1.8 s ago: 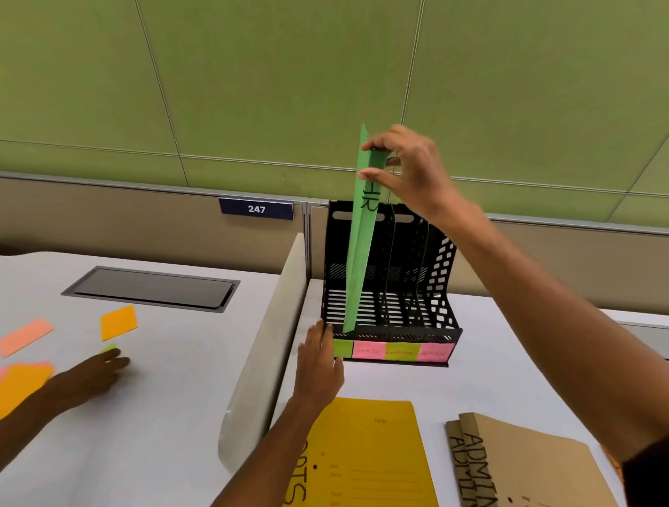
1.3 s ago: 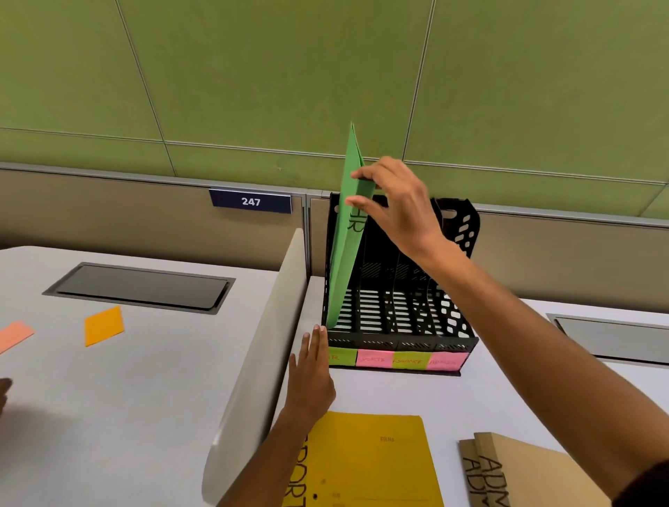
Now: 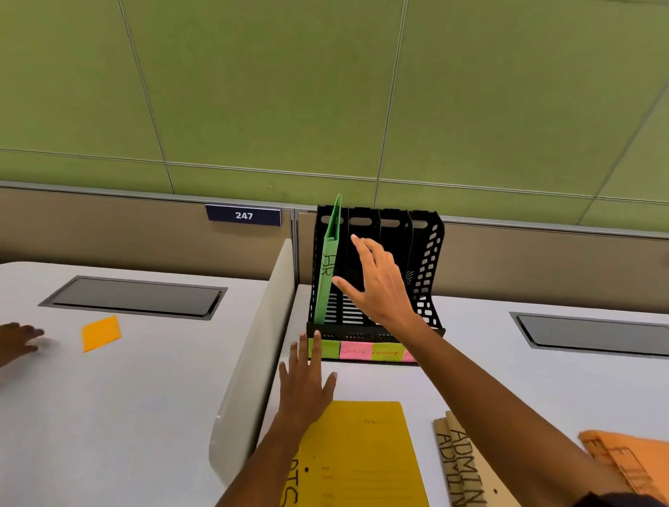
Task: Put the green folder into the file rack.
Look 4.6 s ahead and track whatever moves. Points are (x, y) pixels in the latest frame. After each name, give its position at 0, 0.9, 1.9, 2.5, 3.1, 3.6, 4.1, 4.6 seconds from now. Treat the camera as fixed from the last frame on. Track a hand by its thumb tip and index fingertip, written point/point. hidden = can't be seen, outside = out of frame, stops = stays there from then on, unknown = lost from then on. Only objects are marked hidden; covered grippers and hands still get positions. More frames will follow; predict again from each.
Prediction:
left hand: (335, 368)/(312, 332) (495, 470)/(470, 408) outside outside outside outside outside outside
right hand: (336, 276)/(356, 235) (518, 460)/(549, 415) outside outside outside outside outside outside

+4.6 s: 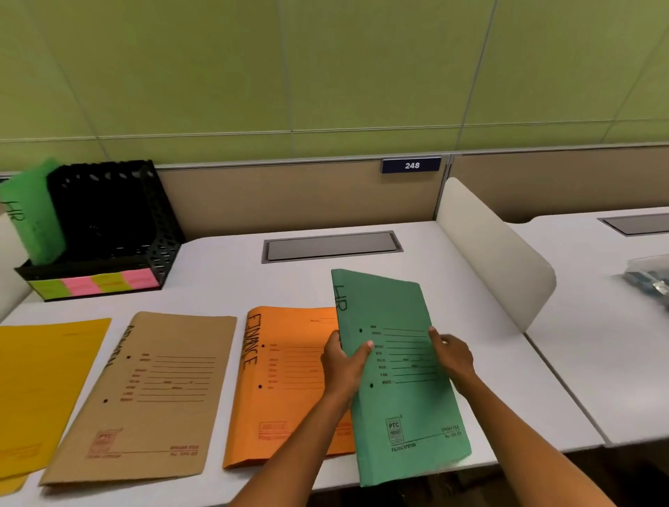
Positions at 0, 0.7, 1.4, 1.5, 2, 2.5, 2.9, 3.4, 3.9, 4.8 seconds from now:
darker green HR folder: (397, 376) (228, 362) (40, 307) (27, 292) outside outside outside outside outside (25, 212)
left hand: (371, 343)/(358, 335) (192, 345)/(181, 335) (16, 294)/(7, 289) (6, 281)/outside outside outside (4, 294)/outside (11, 301)/(5, 270) (13, 299)/(7, 268) (17, 301)/(5, 271)
right hand: (430, 327)/(431, 345) (142, 274)/(167, 241) outside outside outside outside outside outside outside outside/(18, 208)

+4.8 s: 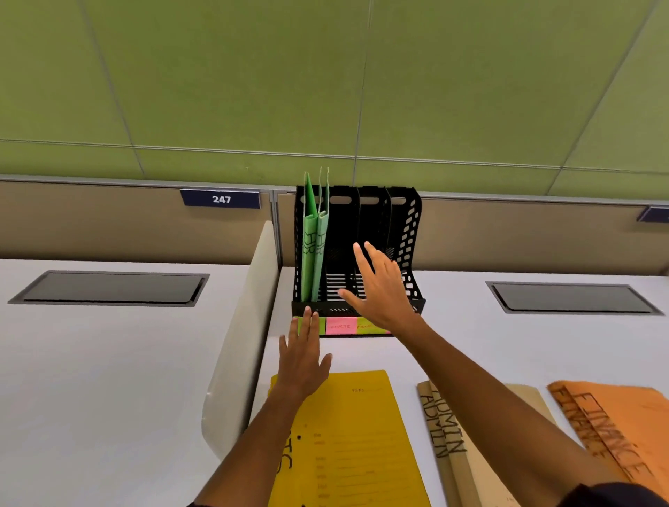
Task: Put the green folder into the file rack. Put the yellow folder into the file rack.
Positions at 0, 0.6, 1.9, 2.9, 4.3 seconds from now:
left hand: (331, 351)/(312, 312) (406, 387)/(389, 342) outside/(624, 502) (538, 461)/(512, 407) (348, 499)/(309, 451)
right hand: (340, 290)/(358, 245) (435, 377)/(460, 338) outside (580, 470)/(593, 419) (387, 498)/(406, 431)

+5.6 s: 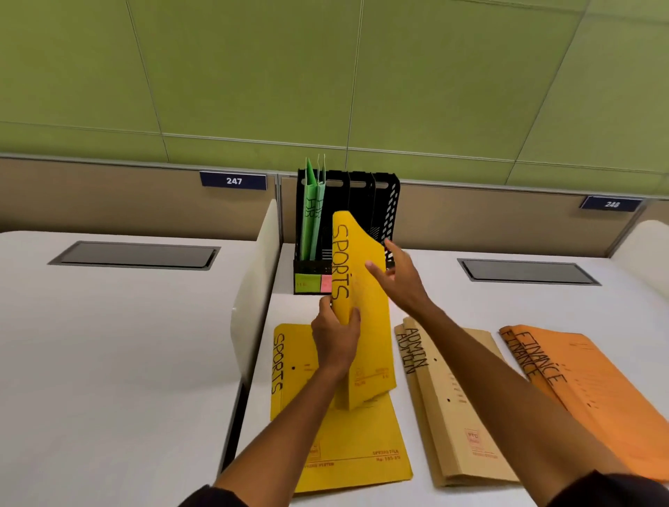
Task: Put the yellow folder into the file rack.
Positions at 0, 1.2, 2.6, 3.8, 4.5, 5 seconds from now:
yellow SPORTS folder: (362, 308) (363, 214) (336, 203) (335, 210) stops
yellow SPORTS folder: (340, 418) (340, 418) (340, 418) (340, 418) (335, 410) (338, 399)
left hand: (358, 305)/(336, 296) (326, 292)/(313, 277) (321, 294)/(312, 267) (307, 370)/(279, 346) (302, 388)/(277, 392) (310, 369)/(304, 379)
right hand: (369, 263)/(386, 239) (368, 144)/(372, 136) (333, 186)/(333, 177) (355, 350)/(366, 337) (367, 388)/(382, 377) (374, 373)/(386, 369)

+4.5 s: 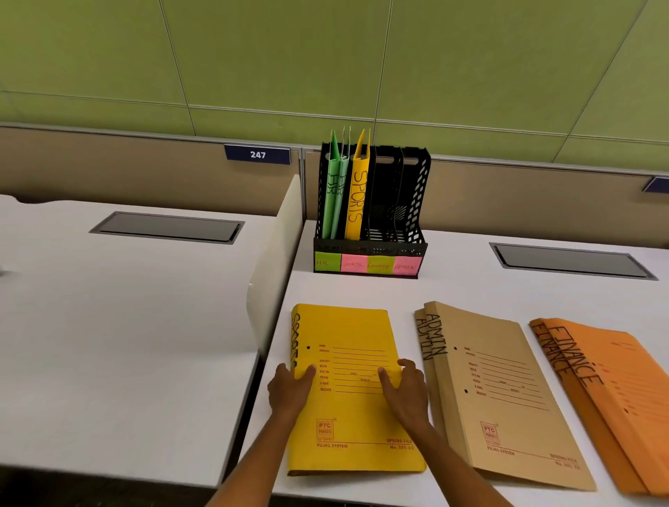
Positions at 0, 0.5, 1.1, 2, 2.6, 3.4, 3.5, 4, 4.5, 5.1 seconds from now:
yellow SPORTS folder: (350, 387) (354, 377) (381, 298) (412, 259) (394, 182) (381, 146) (379, 155) (370, 189) stops
left hand: (315, 366)/(291, 367) (323, 348)/(317, 357) (368, 285)/(358, 282) (413, 261)/(396, 244) (361, 277)/(343, 254) (362, 266)/(354, 239) (362, 267)/(353, 240) (362, 270)/(351, 243) (374, 274)/(352, 246) (401, 329)/(378, 291)
right hand: (380, 371)/(397, 361) (388, 357)/(402, 354) (378, 229)/(396, 201) (410, 177)/(410, 160) (410, 105)/(401, 67) (393, 108)/(389, 89) (390, 120)/(386, 103) (375, 171)/(371, 155) (374, 216)/(386, 184) (413, 307)/(428, 282)

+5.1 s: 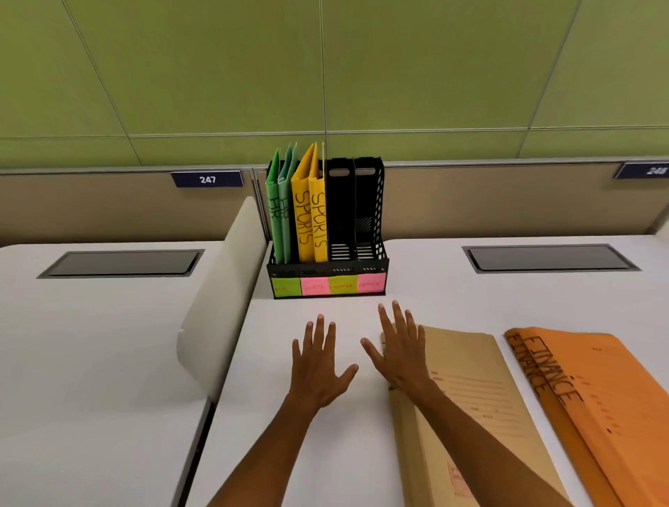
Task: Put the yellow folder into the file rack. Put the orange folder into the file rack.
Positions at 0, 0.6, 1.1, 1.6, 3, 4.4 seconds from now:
orange FINANCE folder: (601, 408) (601, 408) (601, 408) (601, 408) (542, 367) (350, 249)
left hand: (356, 362)/(331, 321) (456, 465)/(422, 394) (579, 474)/(533, 403) (636, 454)/(572, 408) (618, 410)/(604, 414) (375, 321)/(357, 309)
right hand: (364, 338)/(384, 305) (465, 450)/(498, 401) (603, 455)/(640, 414) outside outside (343, 195)/(357, 178)

